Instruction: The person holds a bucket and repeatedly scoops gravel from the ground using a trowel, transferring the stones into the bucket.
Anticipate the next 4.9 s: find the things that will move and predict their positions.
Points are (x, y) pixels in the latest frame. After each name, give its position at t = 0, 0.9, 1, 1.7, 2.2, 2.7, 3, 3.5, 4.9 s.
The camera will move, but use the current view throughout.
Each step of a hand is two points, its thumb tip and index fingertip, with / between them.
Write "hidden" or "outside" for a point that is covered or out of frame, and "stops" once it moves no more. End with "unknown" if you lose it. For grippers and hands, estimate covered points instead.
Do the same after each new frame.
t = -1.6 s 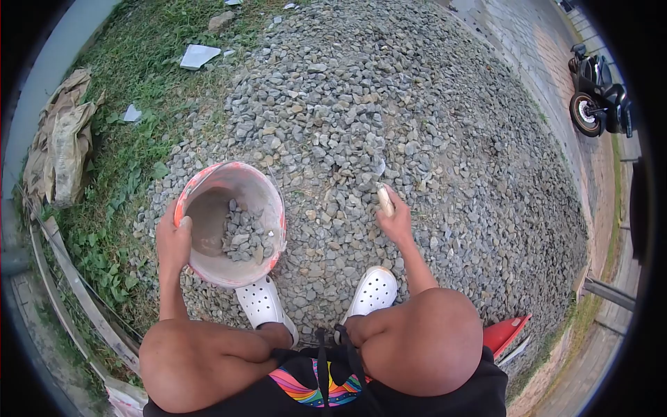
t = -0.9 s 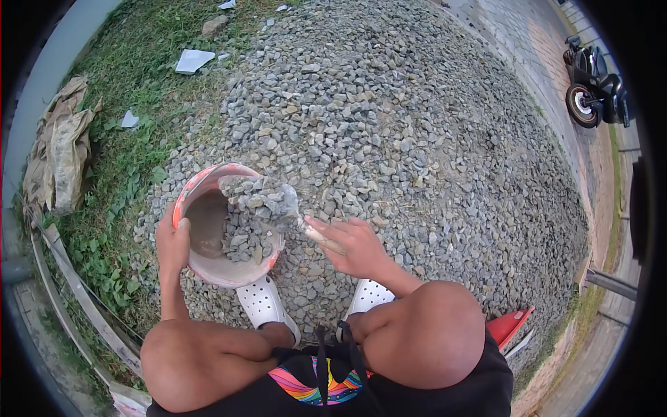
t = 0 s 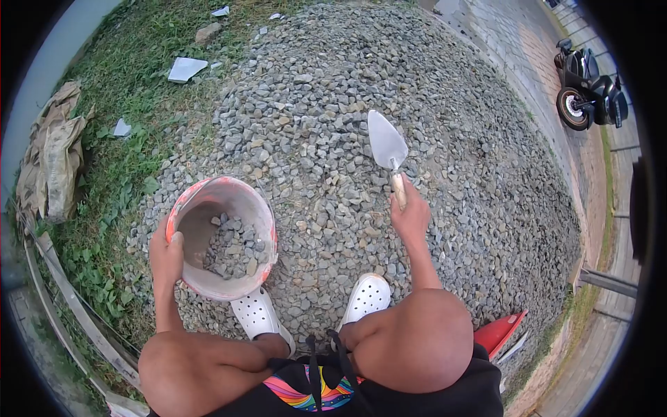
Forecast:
metal trowel with wooden handle: (392, 156) (359, 164) (354, 169) (338, 176) (343, 179) (313, 192) (259, 240) (256, 243) (408, 209)
right hand: (395, 194)/(404, 171) (364, 200)/(367, 171) (359, 204)/(361, 174) (344, 214)/(348, 184) (350, 211)/(352, 186) (340, 236)/(332, 203) (315, 270)/(289, 242) (316, 273)/(288, 250) (415, 246)/(420, 221)

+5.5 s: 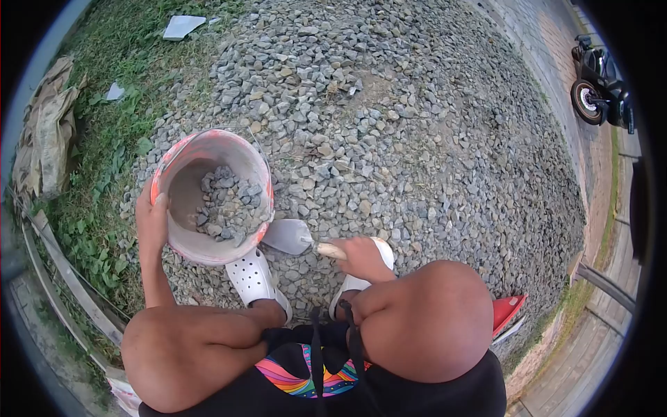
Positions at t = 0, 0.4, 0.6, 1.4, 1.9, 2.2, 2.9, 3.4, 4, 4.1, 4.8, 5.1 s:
metal trowel with wooden handle: (301, 242) (342, 243) (377, 241) (361, 233) (350, 240) (356, 240) (341, 224) (336, 208) stops
right hand: (341, 258)/(331, 239) (375, 314)/(372, 301) (371, 304)/(379, 297) (359, 299)/(349, 290) (364, 312)/(349, 299) (366, 262)/(368, 245) (350, 247)/(355, 225) (339, 232)/(345, 213) (345, 237)/(346, 215) (344, 235)/(345, 213) (337, 225)/(348, 222) (337, 228)/(349, 224)

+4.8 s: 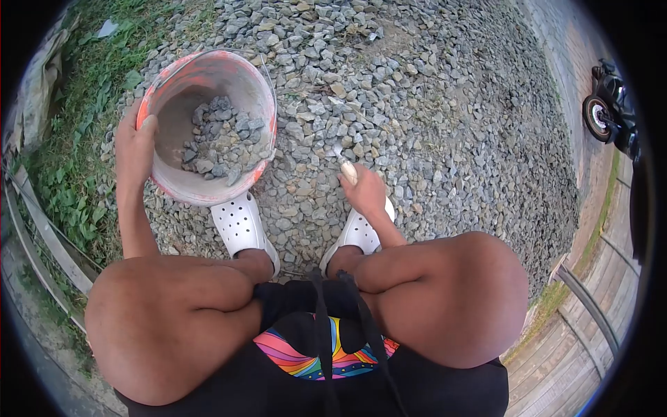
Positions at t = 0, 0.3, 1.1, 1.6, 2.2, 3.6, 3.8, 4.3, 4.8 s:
metal trowel with wooden handle: (338, 152) (337, 152) (340, 155) (341, 156) (343, 159) (271, 98) (349, 105) (408, 199) (370, 185)
right hand: (340, 173)/(352, 172) (340, 176)/(353, 173) (343, 181)/(353, 178) (345, 184)/(354, 182) (347, 191)/(358, 189) (315, 146)/(318, 122) (374, 153)/(383, 131) (414, 297)/(406, 284) (381, 202)/(391, 191)

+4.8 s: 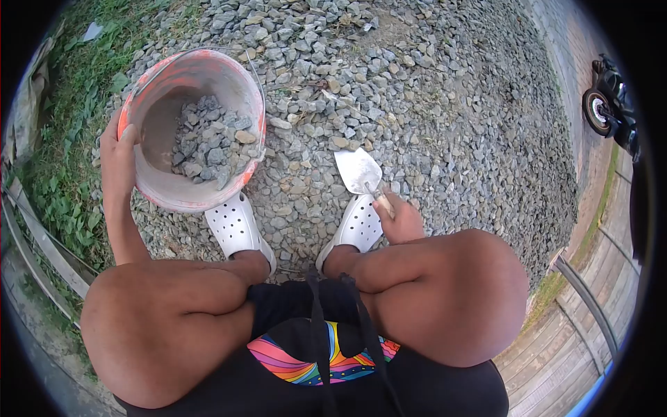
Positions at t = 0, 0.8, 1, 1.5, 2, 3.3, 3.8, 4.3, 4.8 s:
metal trowel with wooden handle: (366, 182) (352, 182) (341, 161) (355, 161) (355, 123) (426, 198) (394, 165) (378, 163) (371, 112)
right hand: (377, 200)/(387, 188) (368, 215)/(371, 203) (353, 189)/(357, 177) (363, 194)/(370, 180) (358, 148)/(369, 132) (406, 276)/(401, 259) (399, 192)/(408, 183) (378, 192)/(389, 177) (369, 124)/(381, 110)

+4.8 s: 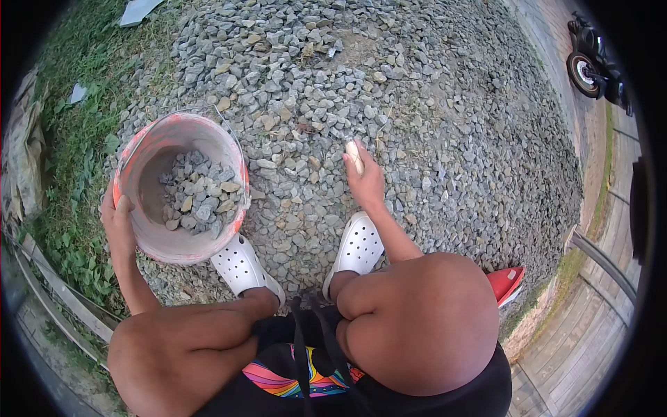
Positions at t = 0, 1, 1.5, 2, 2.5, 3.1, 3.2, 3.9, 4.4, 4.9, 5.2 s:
worn orange plastic bucket: (181, 188) (178, 193) (193, 207) (174, 197) (156, 201) (155, 200) (156, 199) (152, 204) (154, 203) stops
metal trowel with wooden handle: (348, 140) (193, 155) (291, 82) (215, 5) (280, 69) (288, 72) stops
left hand: (124, 193)/(123, 167) (124, 199)/(125, 181) (170, 195)/(149, 155) (126, 198)/(123, 193) (108, 218)/(108, 220) (104, 220)/(102, 211) (105, 219)/(104, 211) (103, 200)/(101, 195) (112, 196)/(108, 183) (110, 183)/(109, 180) (110, 182)/(108, 183)
right hand: (347, 152)/(358, 135) (264, 190)/(237, 151) (352, 94)/(372, 63) (238, 5)/outside (302, 68)/(321, 52) (316, 83)/(328, 64) (318, 85)/(328, 65) (320, 83)/(325, 62) (331, 84)/(337, 68) stops

